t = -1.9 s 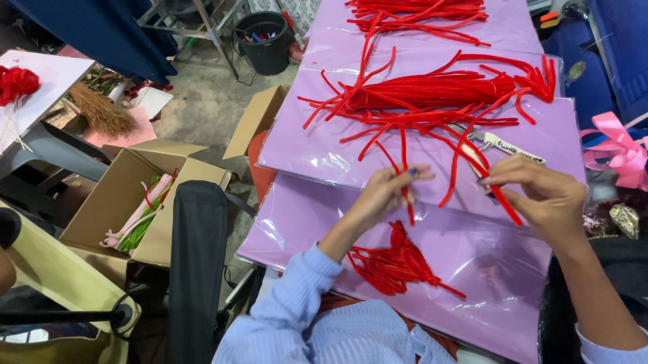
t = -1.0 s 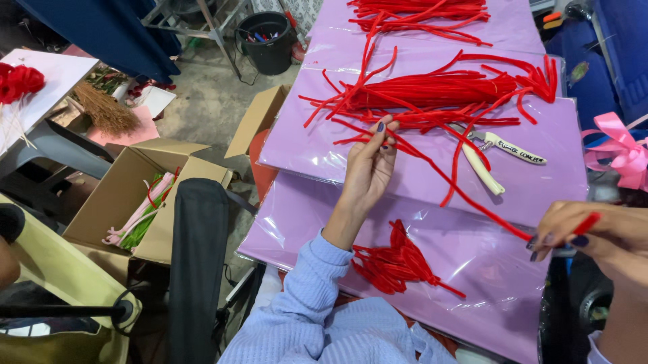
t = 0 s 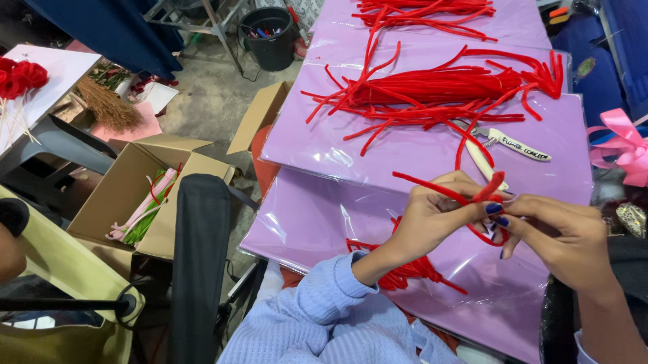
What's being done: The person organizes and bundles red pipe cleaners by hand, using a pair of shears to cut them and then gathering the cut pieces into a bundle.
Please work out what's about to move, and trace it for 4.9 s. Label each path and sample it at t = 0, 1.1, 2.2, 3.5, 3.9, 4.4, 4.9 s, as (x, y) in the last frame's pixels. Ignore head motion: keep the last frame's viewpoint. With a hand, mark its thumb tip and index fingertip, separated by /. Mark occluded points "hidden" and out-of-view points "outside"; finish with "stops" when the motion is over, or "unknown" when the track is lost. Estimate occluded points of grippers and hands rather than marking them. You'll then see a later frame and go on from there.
small bunch of red pipe cleaners: (468, 199) (417, 161) (421, 168) (462, 190) (454, 186) (452, 183) (452, 178)
left hand: (494, 208)/(500, 193) (407, 151)/(408, 152) (410, 158)/(405, 163) (493, 205)/(498, 200) (490, 201)/(453, 218) (483, 191)/(492, 192) (482, 193)/(493, 184)
right hand: (504, 219)/(497, 215) (482, 213)/(489, 199) (521, 196)/(528, 194) (500, 225)/(496, 220) (503, 202)/(511, 205) (489, 212)/(492, 207) (489, 214)/(490, 209)

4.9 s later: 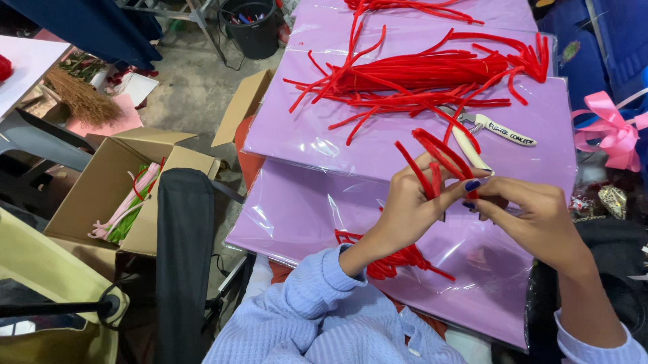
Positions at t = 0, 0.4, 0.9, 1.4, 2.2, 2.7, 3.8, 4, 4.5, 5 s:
cream-handled shears: (473, 125) (473, 125) (473, 125) (473, 125) (473, 125) (473, 125) (578, 133) (576, 112) (456, 209) (476, 184)
small bunch of red pipe cleaners: (439, 167) (441, 167) (439, 173) (435, 172) (426, 161) (409, 150) (384, 130) (363, 139) (371, 155) (379, 165)
left hand: (469, 181)/(480, 172) (468, 182)/(463, 185) (467, 190)/(475, 187) (467, 186)/(456, 209) (455, 166)/(467, 169) (430, 148)/(435, 162) (405, 125)/(421, 121) (397, 122)/(399, 125) (404, 138)/(403, 125) (411, 151)/(411, 139)
right hand: (476, 202)/(477, 197) (476, 204)/(474, 196) (476, 204)/(479, 203) (476, 201)/(476, 194) (468, 202)/(468, 194) (499, 150)/(492, 148) (596, 169)/(594, 122) (620, 124)/(583, 112) (493, 261)/(418, 222) (522, 222)/(437, 190)

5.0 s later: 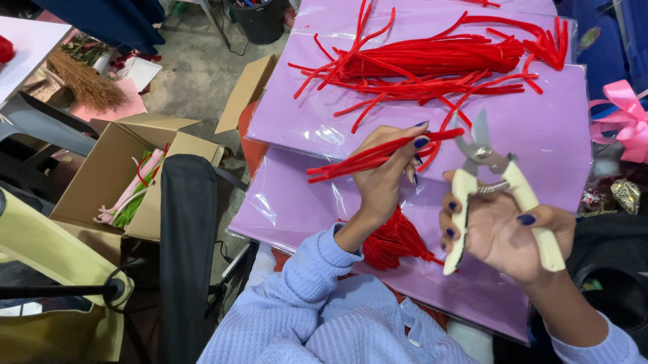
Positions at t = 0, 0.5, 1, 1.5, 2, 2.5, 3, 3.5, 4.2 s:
cream-handled shears: (489, 174) (507, 171) (474, 194) (465, 192) (482, 179) (480, 178) (533, 131) (525, 123) (525, 123)
small bunch of red pipe cleaners: (385, 153) (408, 169) (348, 119) (379, 130) (399, 135) (389, 132) (406, 137) (423, 155) (418, 154)
left hand: (420, 139)/(420, 127) (438, 157)/(450, 151) (352, 108)/(354, 98) (388, 119)/(392, 107) (417, 128)/(427, 122) (405, 121)/(412, 114) (425, 128)/(443, 132) (454, 148)/(459, 143) (442, 136)/(461, 136)
right hand: (536, 215)/(445, 180) (523, 202)/(467, 181) (504, 230)/(430, 204) (491, 225)/(426, 203) (494, 206)/(444, 188) (498, 207)/(443, 189) (516, 165)/(546, 134) (521, 149)/(537, 131) (492, 212)/(481, 207)

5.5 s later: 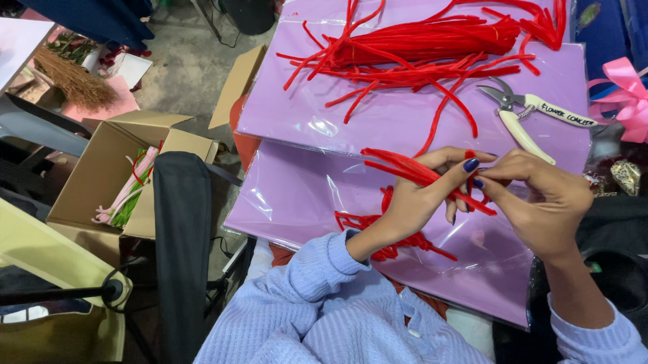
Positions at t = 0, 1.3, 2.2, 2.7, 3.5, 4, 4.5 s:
small bunch of red pipe cleaners: (427, 177) (421, 177) (422, 156) (416, 153) (440, 208) (451, 200) (446, 200)
left hand: (471, 164)/(491, 158) (446, 149)/(462, 158) (429, 129)/(438, 142) (445, 142)/(451, 158) (483, 198)/(471, 215) (483, 194)/(502, 185) (485, 187)/(502, 183)
right hand: (479, 173)/(484, 176) (485, 171)/(493, 175) (542, 214)/(525, 209) (579, 205)/(566, 197) (512, 186)/(518, 182) (506, 194)/(510, 176) (490, 192)/(507, 168)

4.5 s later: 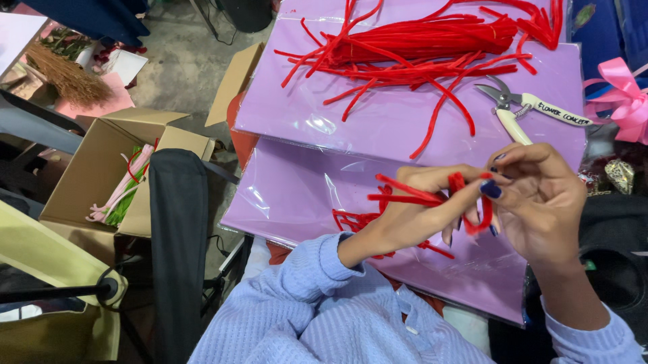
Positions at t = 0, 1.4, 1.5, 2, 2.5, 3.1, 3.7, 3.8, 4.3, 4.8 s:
small bunch of red pipe cleaners: (446, 196) (427, 181) (424, 179) (430, 175) (415, 166) (413, 171) (411, 152) (413, 155) (422, 162) (411, 162)
left hand: (485, 182)/(501, 179) (451, 157)/(475, 158) (448, 153)/(470, 159) (471, 175)/(482, 148) (418, 128)/(430, 148) (416, 133)/(421, 151) (422, 126)/(436, 122) (440, 139)/(458, 121) (450, 146)/(474, 128) (446, 152)/(465, 130)
right hand: (489, 189)/(506, 164) (485, 177)/(493, 170) (480, 181)/(486, 170) (504, 172)/(501, 180) (451, 228)/(456, 216) (439, 207)/(431, 208) (630, 188)/(609, 165) (620, 189)/(577, 166) (603, 238)/(572, 206) (606, 236)/(565, 201)

